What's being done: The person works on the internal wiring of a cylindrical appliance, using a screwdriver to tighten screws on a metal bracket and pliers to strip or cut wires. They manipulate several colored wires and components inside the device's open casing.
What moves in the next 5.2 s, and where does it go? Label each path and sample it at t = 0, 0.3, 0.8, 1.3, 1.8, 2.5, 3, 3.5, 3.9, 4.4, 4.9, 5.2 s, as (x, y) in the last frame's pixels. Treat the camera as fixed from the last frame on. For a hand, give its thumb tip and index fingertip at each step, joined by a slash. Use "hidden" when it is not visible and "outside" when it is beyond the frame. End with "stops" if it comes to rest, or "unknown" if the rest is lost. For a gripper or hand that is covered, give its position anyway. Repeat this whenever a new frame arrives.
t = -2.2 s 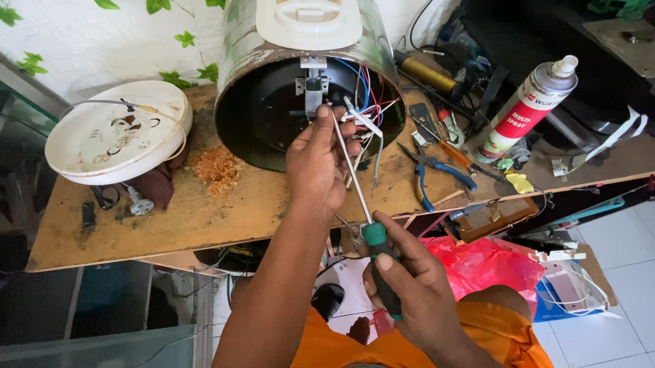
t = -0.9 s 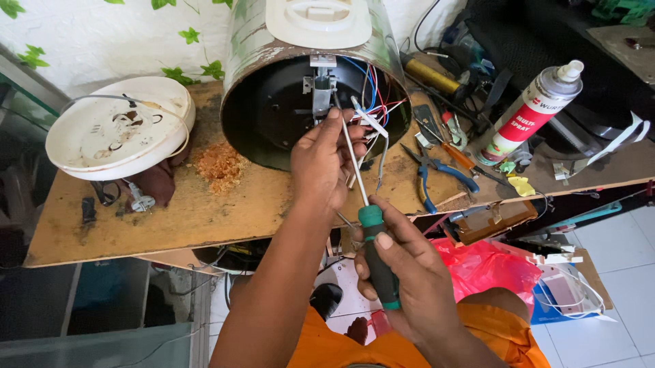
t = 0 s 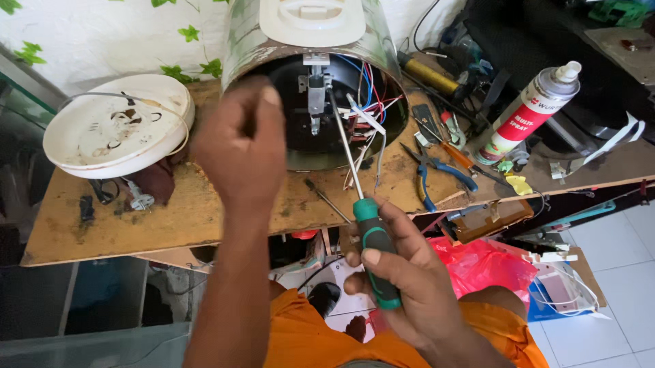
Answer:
green and black screwdriver: (366, 213) (357, 212) (381, 206) (389, 188) (379, 194) (382, 185) (373, 189) (376, 192) (382, 192) (393, 183) (407, 187) (408, 191)
left hand: (268, 97)/(271, 111) (258, 75)/(261, 27) (276, 63)/(290, 28) (275, 69)/(291, 30) (275, 62)/(289, 31) (274, 64)/(290, 32) (273, 64)/(289, 36) (281, 72)/(292, 34) (278, 69)/(290, 36) (279, 72)/(288, 35) (283, 75)/(292, 34) (272, 71)/(286, 29)
right hand: (368, 256)/(370, 199) (377, 234)/(370, 189) (407, 273)/(394, 245) (392, 270)/(420, 229) (363, 280)/(425, 243) (369, 271)/(408, 237) (377, 276)/(368, 249) (372, 273)/(386, 230) (383, 267)/(390, 239) (398, 255)/(411, 218) (407, 245)/(439, 207) (399, 251)/(423, 201)

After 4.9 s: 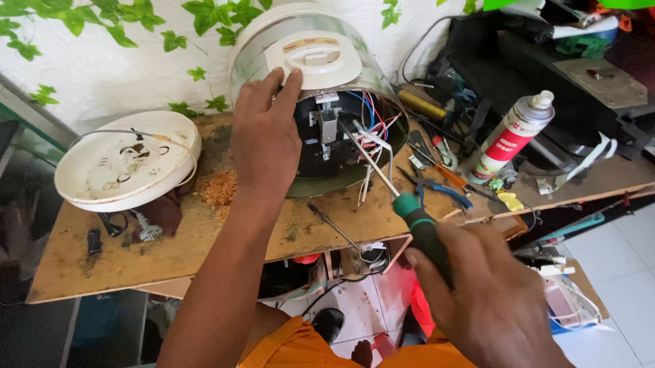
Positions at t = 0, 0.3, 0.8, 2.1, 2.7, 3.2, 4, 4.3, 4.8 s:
left hand: (288, 110)/(296, 75) (277, 107)/(291, 71) (275, 110)/(288, 67) (306, 129)/(294, 97) (314, 127)/(294, 91) stops
right hand: (412, 262)/(438, 225) (404, 268)/(423, 219) (418, 252)/(432, 212) (416, 248)/(424, 221) (417, 243)/(419, 226) (421, 254)/(423, 226) (410, 263)/(437, 227) (412, 260)/(422, 225) (408, 241)/(420, 222)

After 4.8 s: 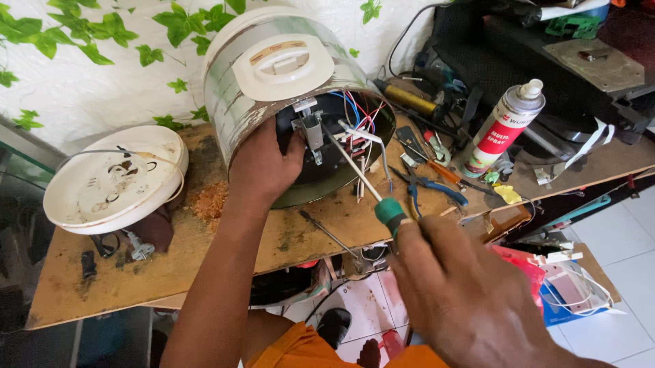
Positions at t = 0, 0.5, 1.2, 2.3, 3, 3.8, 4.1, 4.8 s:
right hand: (391, 252)/(402, 232) (398, 271)/(412, 214) (386, 251)/(396, 233) (400, 239)/(387, 190) (384, 230)/(370, 186) (373, 207)/(380, 222) (387, 205)/(366, 179) (366, 178)/(371, 187)

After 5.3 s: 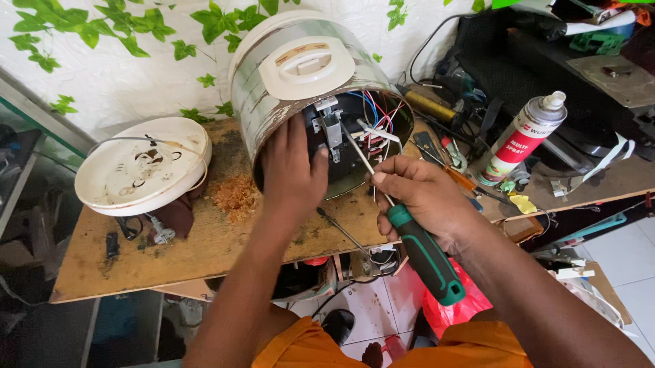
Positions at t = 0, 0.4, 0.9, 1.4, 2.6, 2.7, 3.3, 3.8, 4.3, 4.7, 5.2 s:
green and black screwdriver: (398, 216) (396, 218) (400, 217) (398, 218) (404, 211) (411, 204) (407, 205) (402, 211) (402, 212) stops
left hand: (323, 150)/(295, 104) (356, 157)/(375, 171) (366, 153)/(372, 168) (317, 145)/(296, 114) (323, 130)/(310, 99) (324, 129)/(311, 100) (320, 134)/(303, 103) stops
right hand: (375, 180)/(368, 181) (370, 181)/(371, 175) (395, 328)/(404, 238) (411, 276)/(402, 234) (406, 279)/(425, 219) (416, 274)/(430, 220) (413, 254)/(432, 223) (406, 259)/(411, 221) (388, 260)/(400, 219) (405, 265)/(403, 214) (417, 235)/(401, 202)

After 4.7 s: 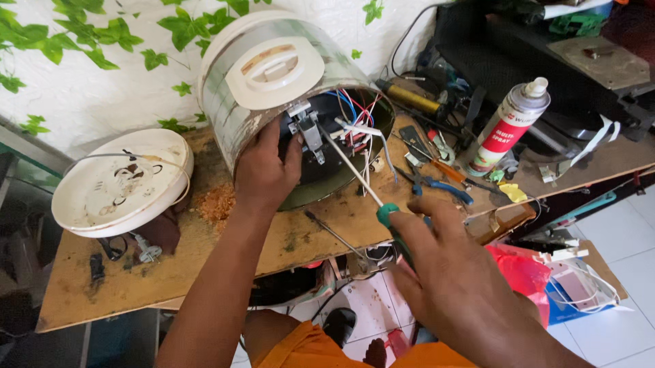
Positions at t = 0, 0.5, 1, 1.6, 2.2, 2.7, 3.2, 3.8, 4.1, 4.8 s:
green and black screwdriver: (388, 215) (387, 218) (383, 217) (382, 216) (385, 214) (376, 218) (371, 219) (373, 217) (373, 217) outside
left hand: (299, 140)/(279, 110) (298, 139)/(282, 107) (299, 138)/(282, 108) (300, 142)/(281, 110) (302, 137)/(287, 107) (301, 125)/(284, 97) (301, 124)/(283, 95) (301, 126)/(282, 95) (298, 129)/(282, 101) (292, 143)/(272, 113)
right hand: (397, 269)/(391, 216) (406, 238)/(388, 203) (399, 240)/(377, 213) (393, 216)/(367, 199) (385, 212)/(352, 192) (369, 200)/(349, 191) (361, 198)/(342, 194) (355, 192)/(330, 183) (357, 188)/(335, 178) (394, 337)/(402, 367)

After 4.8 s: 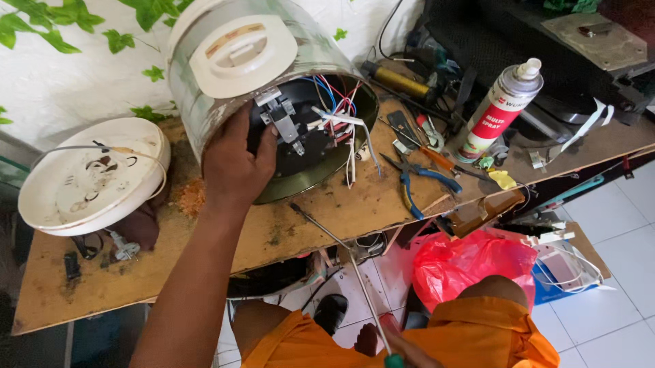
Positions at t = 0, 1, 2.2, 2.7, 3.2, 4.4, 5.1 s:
green and black screwdriver: (390, 356) (406, 132) (422, 156) stops
cylindrical rice cooker body with wiring: (270, 97) (271, 101) (271, 112) (273, 116) (278, 123) (287, 146) (286, 146)
left hand: (270, 131)/(247, 99) (265, 122)/(242, 88) (262, 129)/(240, 96) (262, 129)/(239, 96) (266, 127)/(247, 91) (273, 125)/(262, 105) (268, 127)/(257, 113)
right hand: (382, 325)/(390, 354) (416, 146)/(404, 133) (347, 137)/(344, 131) (345, 145)/(352, 136) (346, 142)/(343, 138) (358, 131)/(366, 134) (345, 138)/(347, 140)

